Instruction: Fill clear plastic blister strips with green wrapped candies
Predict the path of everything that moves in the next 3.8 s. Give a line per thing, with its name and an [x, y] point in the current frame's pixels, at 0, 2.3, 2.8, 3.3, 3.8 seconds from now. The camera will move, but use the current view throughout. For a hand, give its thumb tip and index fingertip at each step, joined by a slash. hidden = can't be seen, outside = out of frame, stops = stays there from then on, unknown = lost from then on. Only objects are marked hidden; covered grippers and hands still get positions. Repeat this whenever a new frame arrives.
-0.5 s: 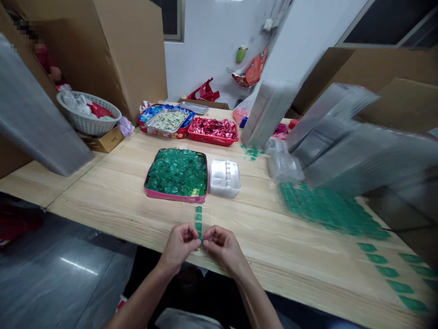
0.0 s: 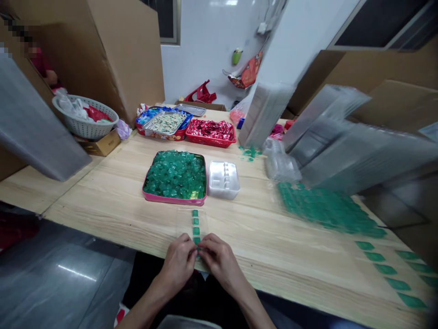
blister strip filled with green candies: [196, 238] outside outside outside outside
right hand: [203, 250]/[196, 254] [357, 272]/[361, 264] [323, 261]/[358, 247] [314, 240]/[328, 233] [240, 187]/[236, 190]

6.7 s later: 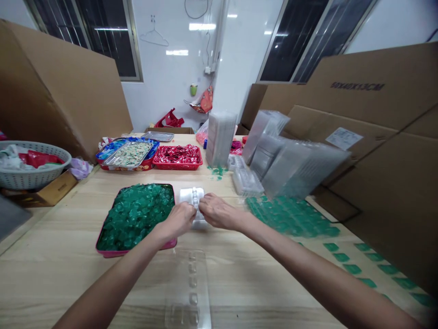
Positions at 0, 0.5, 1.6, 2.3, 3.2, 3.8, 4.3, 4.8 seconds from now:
clear plastic blister strip: [192, 206] [193, 205] [193, 215] [224, 258] [227, 256] stops
clear plastic blister strip: hidden hidden hidden [191, 206] [193, 204] [169, 245] [138, 301] [138, 301]
left hand: [191, 215]/[193, 221] [189, 216]/[192, 221] [195, 240]/[197, 247] [232, 296]/[234, 295] [188, 207]/[191, 209] unknown
right hand: [205, 213]/[202, 215] [207, 216]/[206, 220] [210, 200]/[209, 203] [205, 216]/[200, 219] [203, 203]/[202, 204] [205, 215]/[203, 218] [206, 213]/[205, 215] [204, 208]/[204, 211]

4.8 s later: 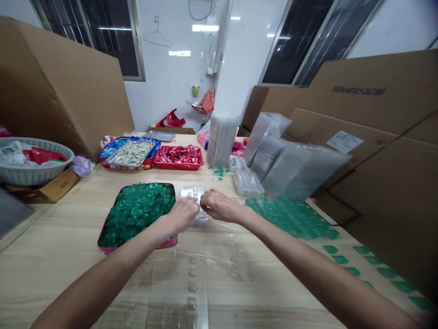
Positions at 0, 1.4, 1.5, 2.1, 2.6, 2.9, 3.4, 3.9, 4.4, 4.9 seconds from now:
clear plastic blister strip: [194, 203] [199, 223] [201, 224] [207, 233] [209, 230] [210, 234] [66, 320] outside outside outside
left hand: [191, 210]/[195, 212] [205, 235]/[207, 240] [206, 236]/[209, 241] [207, 242]/[211, 251] [211, 244]/[212, 251] [210, 246]/[212, 251] outside outside [23, 307]/[38, 303] [117, 236]/[124, 239]
right hand: [205, 207]/[205, 211] [201, 228]/[202, 217] [203, 231]/[204, 218] [208, 238]/[209, 222] [206, 238]/[213, 221] [209, 238]/[217, 221] [106, 328]/[127, 279] outside/[84, 309] [116, 278]/[113, 279] [137, 235]/[129, 238]

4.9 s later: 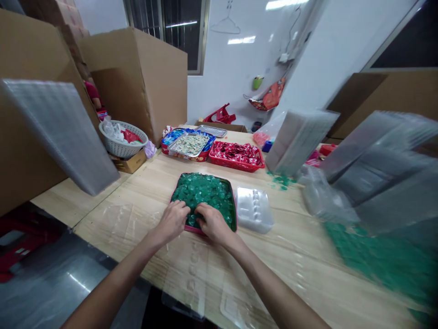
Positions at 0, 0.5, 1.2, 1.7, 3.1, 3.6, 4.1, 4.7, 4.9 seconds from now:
green wrapped candy: hidden [197, 224] [196, 247] [197, 246] [200, 244] stops
green wrapped candy: hidden hidden hidden hidden [190, 255] [190, 252] [193, 255] [196, 260] [199, 265]
left hand: [185, 214]/[189, 218] [193, 225]/[191, 227] [195, 281]/[201, 287] [188, 259]/[194, 257] [187, 256]/[189, 256] [184, 257]/[189, 256] [187, 260]/[192, 255] [192, 266]/[197, 261] [195, 269]/[198, 266]
right hand: [200, 219]/[194, 218] [195, 229]/[192, 223] [197, 249]/[191, 253] [199, 244]/[190, 243] [195, 257]/[187, 256] [196, 253]/[188, 255] [198, 257]/[193, 253] [201, 263]/[195, 260] [199, 268]/[202, 266]

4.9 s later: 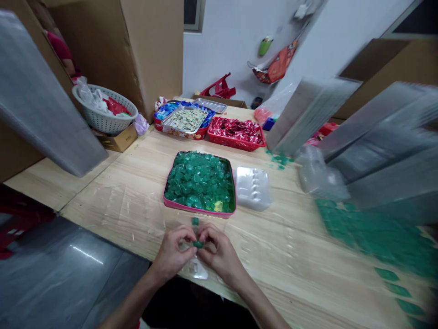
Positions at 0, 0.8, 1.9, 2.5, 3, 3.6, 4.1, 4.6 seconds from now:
green wrapped candy: [198, 244] [198, 227] [195, 230] [200, 235] [198, 224] [196, 227] stops
left hand: [194, 248]/[198, 245] [195, 230]/[201, 229] [194, 235]/[198, 229] [201, 243]/[198, 236] [194, 229]/[196, 227] [192, 230]/[198, 233] [192, 232]/[198, 234] [195, 230]/[200, 233]
right hand: [198, 247]/[201, 246] [202, 229]/[200, 231] [198, 234]/[200, 231] [202, 238]/[206, 235] [202, 228]/[201, 228] [203, 229]/[198, 233] [202, 232]/[192, 230] [210, 228]/[203, 233]

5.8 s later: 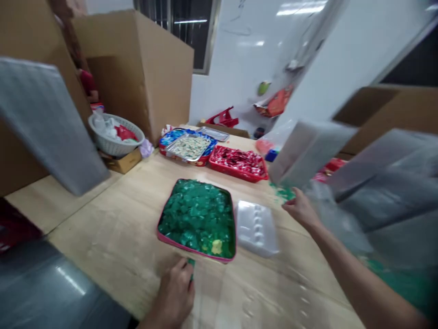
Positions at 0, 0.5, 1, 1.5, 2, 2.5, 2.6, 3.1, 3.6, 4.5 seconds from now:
green wrapped candy: [191, 275] [187, 283] stops
green wrapped candy: hidden hidden hidden [175, 267] [182, 311] [185, 305] stops
green wrapped candy: hidden hidden hidden hidden hidden hidden hidden [191, 248] [186, 298] [181, 325]
left hand: [184, 280]/[192, 278] [167, 286]/[175, 280] [164, 263]/[169, 262] [174, 271]/[174, 262] [177, 308]/[184, 309] [180, 296]/[186, 308] [181, 292]/[186, 307] [181, 263]/[182, 263] [185, 294]/[185, 282] [175, 328]/outside
right hand: [277, 199]/[277, 193] [200, 272]/[194, 279] [178, 241]/[168, 237] [177, 269]/[178, 261] [188, 309]/[185, 316] [193, 279]/[186, 287] [191, 258]/[181, 258] [189, 249]/[186, 242] [193, 302]/[177, 291] [187, 327]/[189, 326]

